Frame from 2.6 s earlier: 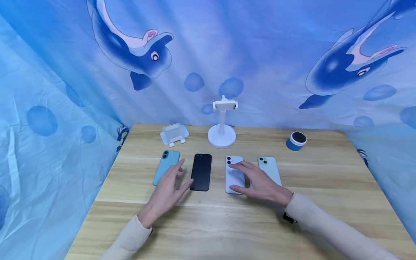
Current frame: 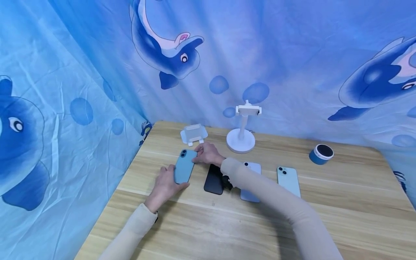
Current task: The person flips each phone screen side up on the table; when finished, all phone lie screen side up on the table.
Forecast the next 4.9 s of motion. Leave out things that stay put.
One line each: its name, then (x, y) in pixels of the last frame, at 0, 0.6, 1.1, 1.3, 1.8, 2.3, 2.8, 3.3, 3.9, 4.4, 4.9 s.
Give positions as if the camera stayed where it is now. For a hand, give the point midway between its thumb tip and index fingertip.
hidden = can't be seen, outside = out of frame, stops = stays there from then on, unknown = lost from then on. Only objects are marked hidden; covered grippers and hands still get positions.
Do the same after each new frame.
left hand: (176, 176) (176, 179) (175, 177) (174, 177) (175, 179) (173, 174) (167, 171) (168, 176) (170, 178) stops

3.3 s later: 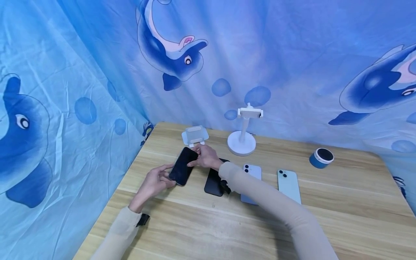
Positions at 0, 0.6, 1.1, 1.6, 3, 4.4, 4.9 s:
left hand: (169, 176) (172, 179) (172, 179) (173, 179) (177, 174) (219, 188) (220, 188)
right hand: (186, 159) (186, 159) (187, 159) (187, 159) (210, 154) (222, 165) (222, 165)

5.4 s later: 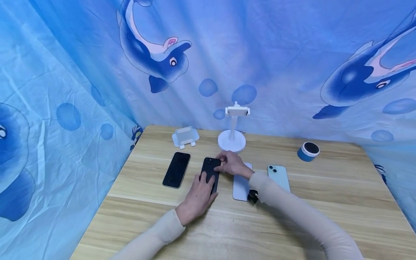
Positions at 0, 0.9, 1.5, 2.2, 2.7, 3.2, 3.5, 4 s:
left hand: (212, 187) (211, 185) (209, 182) (206, 179) (204, 176) (198, 175) (197, 176) (195, 180)

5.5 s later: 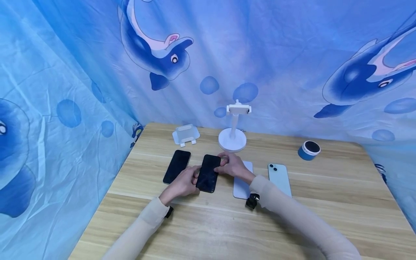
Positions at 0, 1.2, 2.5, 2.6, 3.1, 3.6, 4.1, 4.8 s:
left hand: (196, 181) (219, 179) (245, 197) (246, 197) (245, 198) (247, 196) (246, 195) (247, 192)
right hand: (213, 164) (242, 167) (248, 166) (247, 166) (246, 167) (244, 169) (244, 169) (247, 167)

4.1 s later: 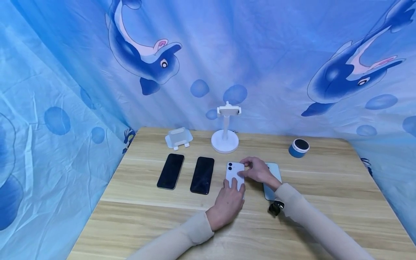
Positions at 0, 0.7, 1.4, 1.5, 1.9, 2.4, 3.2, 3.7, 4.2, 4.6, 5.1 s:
left hand: (240, 194) (241, 191) (237, 189) (236, 188) (235, 187) (233, 183) (223, 183) (221, 185) (221, 192) (221, 189) (222, 186)

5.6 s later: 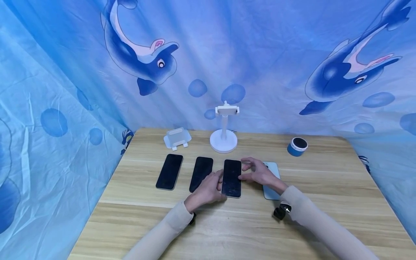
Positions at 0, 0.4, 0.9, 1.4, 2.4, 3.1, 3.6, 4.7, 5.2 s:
left hand: (222, 185) (229, 183) (255, 195) (275, 203) (276, 201) (275, 198) (274, 196) (273, 190) (269, 187)
right hand: (238, 169) (248, 170) (262, 173) (272, 171) (270, 169) (271, 170) (270, 170) (272, 165) (271, 161)

